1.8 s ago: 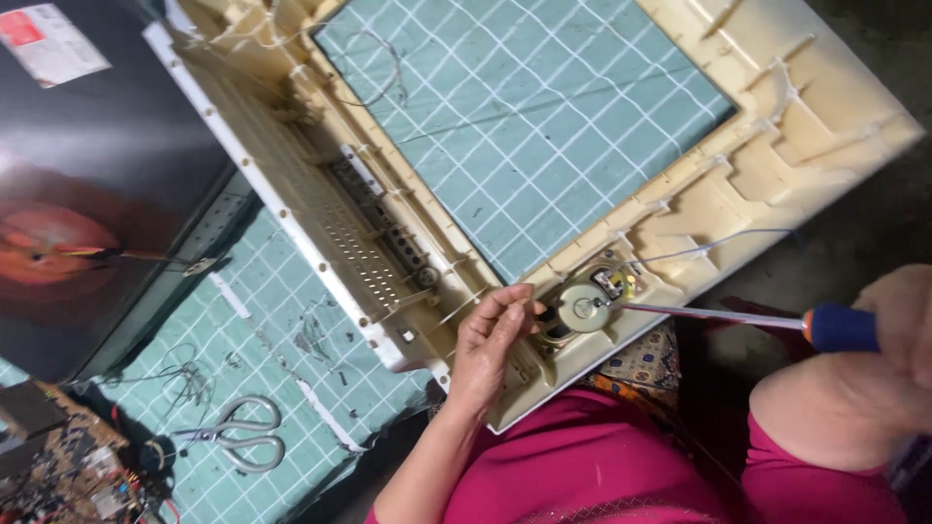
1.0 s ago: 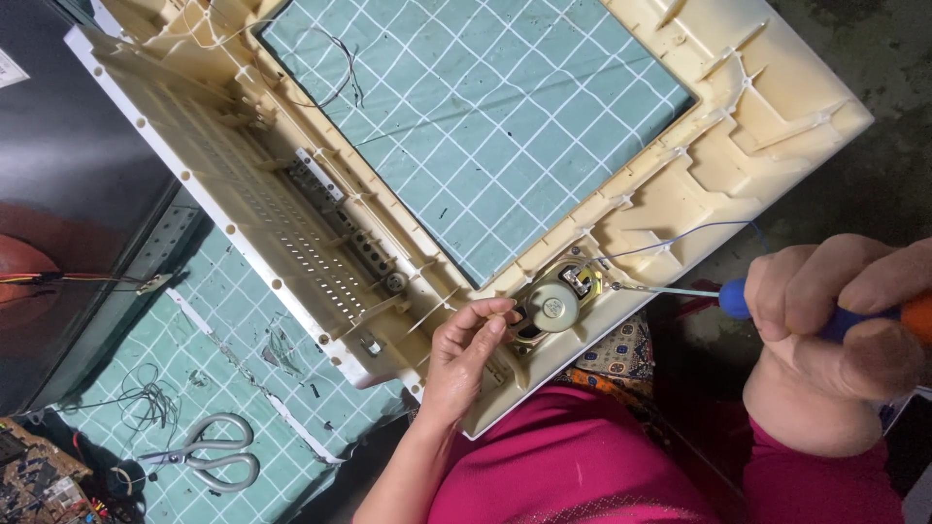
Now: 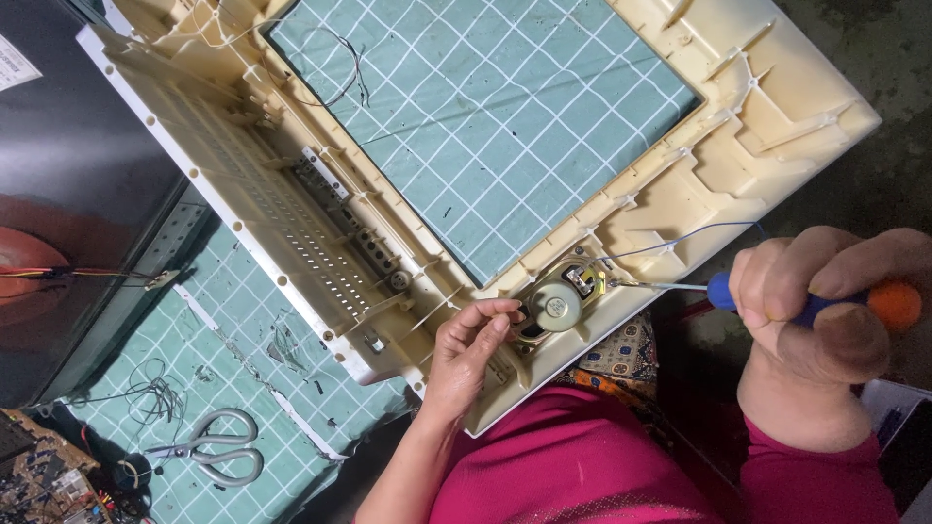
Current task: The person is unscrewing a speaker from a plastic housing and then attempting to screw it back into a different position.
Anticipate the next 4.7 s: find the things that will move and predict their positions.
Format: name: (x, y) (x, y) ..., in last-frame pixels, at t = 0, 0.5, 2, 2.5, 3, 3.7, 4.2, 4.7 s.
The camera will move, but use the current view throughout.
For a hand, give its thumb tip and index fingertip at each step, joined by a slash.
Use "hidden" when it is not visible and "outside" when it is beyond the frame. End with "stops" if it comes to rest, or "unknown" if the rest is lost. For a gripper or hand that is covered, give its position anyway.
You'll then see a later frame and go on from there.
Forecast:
blue and orange screwdriver: (725, 291) (716, 308) (749, 342) (740, 345) (708, 330) (713, 334) (704, 333) (705, 331)
left hand: (506, 324)/(517, 307) (507, 324)/(518, 307) (602, 284)/(600, 283) (698, 349)/(687, 311) (682, 349)/(680, 300) (671, 349)/(683, 303) (669, 349)/(682, 300) (666, 344)/(681, 293)
right hand: (814, 326)/(832, 288) (795, 365)/(783, 334) (739, 389)/(734, 358) (825, 442)/(752, 328) (706, 395)/(752, 322) (747, 406)/(755, 328) (769, 409)/(763, 335) (745, 383)/(736, 322)

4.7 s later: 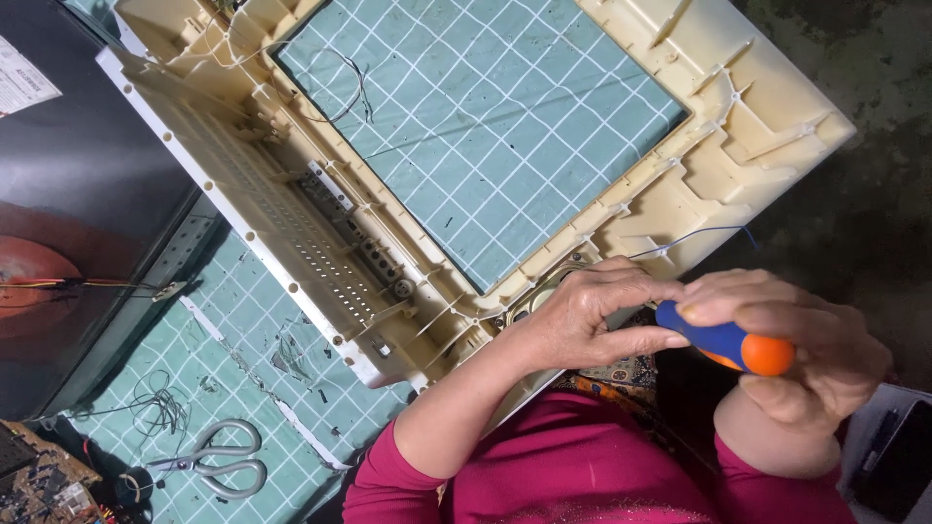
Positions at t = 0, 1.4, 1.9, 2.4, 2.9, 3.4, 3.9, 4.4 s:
right hand: (745, 382)/(735, 324) (738, 380)/(737, 302) (738, 373)/(751, 307) (740, 368)/(746, 314) (726, 373)/(750, 321) (723, 361)/(732, 307) (713, 361)/(751, 310) (721, 353)/(746, 310)

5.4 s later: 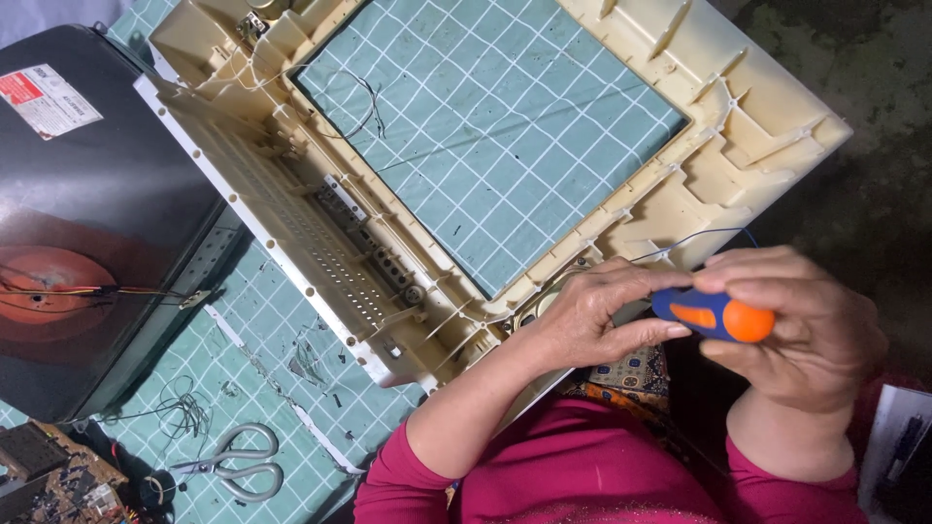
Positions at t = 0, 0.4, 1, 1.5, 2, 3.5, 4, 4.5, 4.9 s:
blue and orange screwdriver: (699, 311) (698, 311) (693, 299) (694, 298) (694, 301) (688, 295) (692, 306) (689, 294) (690, 289)
left hand: (674, 335)/(684, 286) (670, 333)/(678, 283) (665, 328)/(678, 275) (669, 325)/(678, 273) (668, 329)/(679, 276) (664, 324)/(672, 268) (669, 329)/(674, 287) (668, 326)/(676, 272) (662, 319)/(675, 267)
right hand: (699, 343)/(739, 292) (722, 351)/(728, 293) (668, 324)/(750, 272) (689, 326)/(737, 268) (703, 327)/(728, 263) (656, 313)/(732, 262) (702, 345)/(715, 269) (716, 343)/(729, 242) (659, 310)/(751, 260)

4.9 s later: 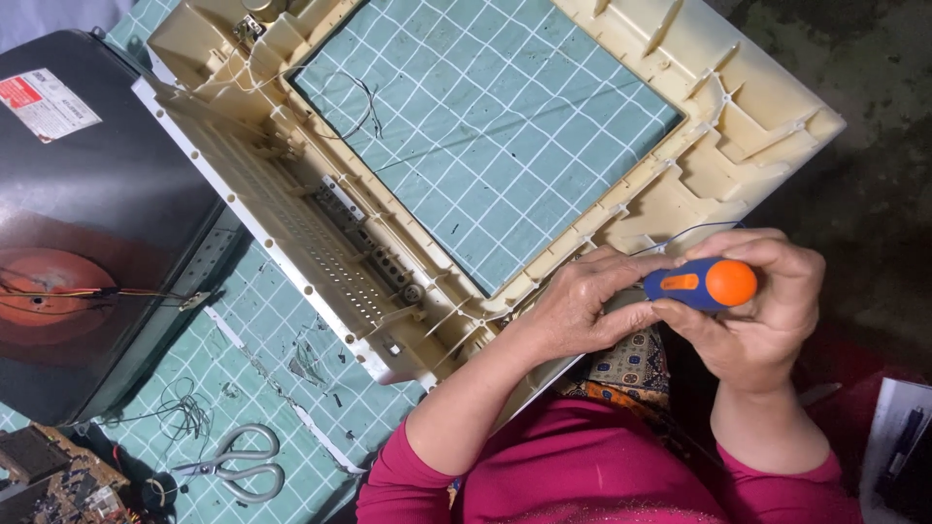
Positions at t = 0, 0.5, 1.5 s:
right hand: (655, 304)/(745, 253) (661, 300)/(735, 249) (714, 338)/(730, 255)

